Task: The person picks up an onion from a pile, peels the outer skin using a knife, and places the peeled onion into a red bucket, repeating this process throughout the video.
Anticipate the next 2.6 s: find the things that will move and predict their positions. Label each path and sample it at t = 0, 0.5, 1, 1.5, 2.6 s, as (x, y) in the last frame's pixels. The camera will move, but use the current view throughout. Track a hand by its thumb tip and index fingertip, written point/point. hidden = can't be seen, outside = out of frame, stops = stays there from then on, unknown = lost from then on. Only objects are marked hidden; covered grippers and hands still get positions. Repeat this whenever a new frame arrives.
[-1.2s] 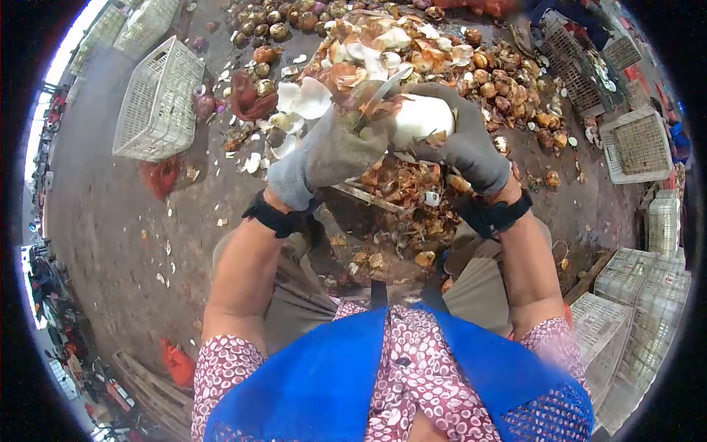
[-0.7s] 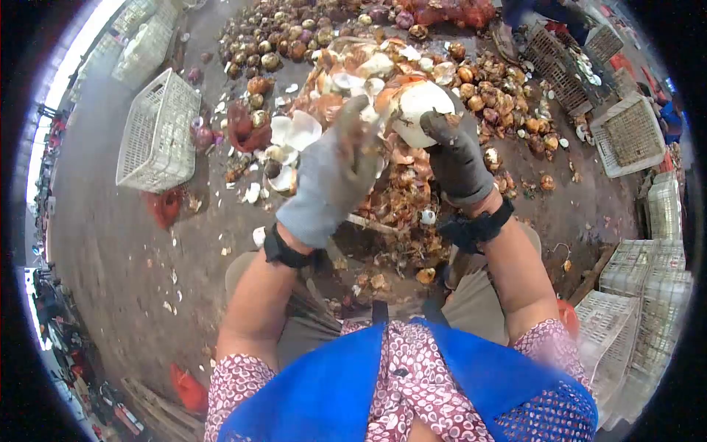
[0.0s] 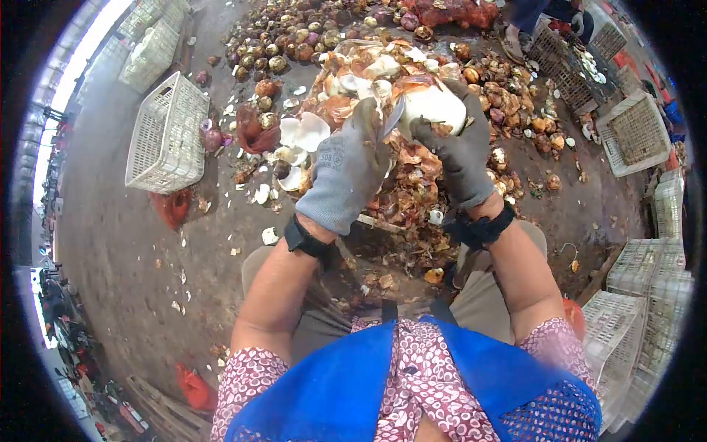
large white onion: (432, 109) (436, 144) (405, 139) (413, 133) (403, 149)
small peeling knife: (391, 122) (380, 153) (330, 113) (318, 85) (385, 136)
left hand: (379, 145)/(374, 107) (387, 212)/(392, 203) (314, 123)/(381, 121) (381, 137)/(383, 122) (398, 164)/(396, 139)
right hand: (413, 122)/(440, 82) (440, 159)/(427, 100) (405, 151)/(401, 107) (422, 128)/(398, 124) (402, 179)/(402, 131)

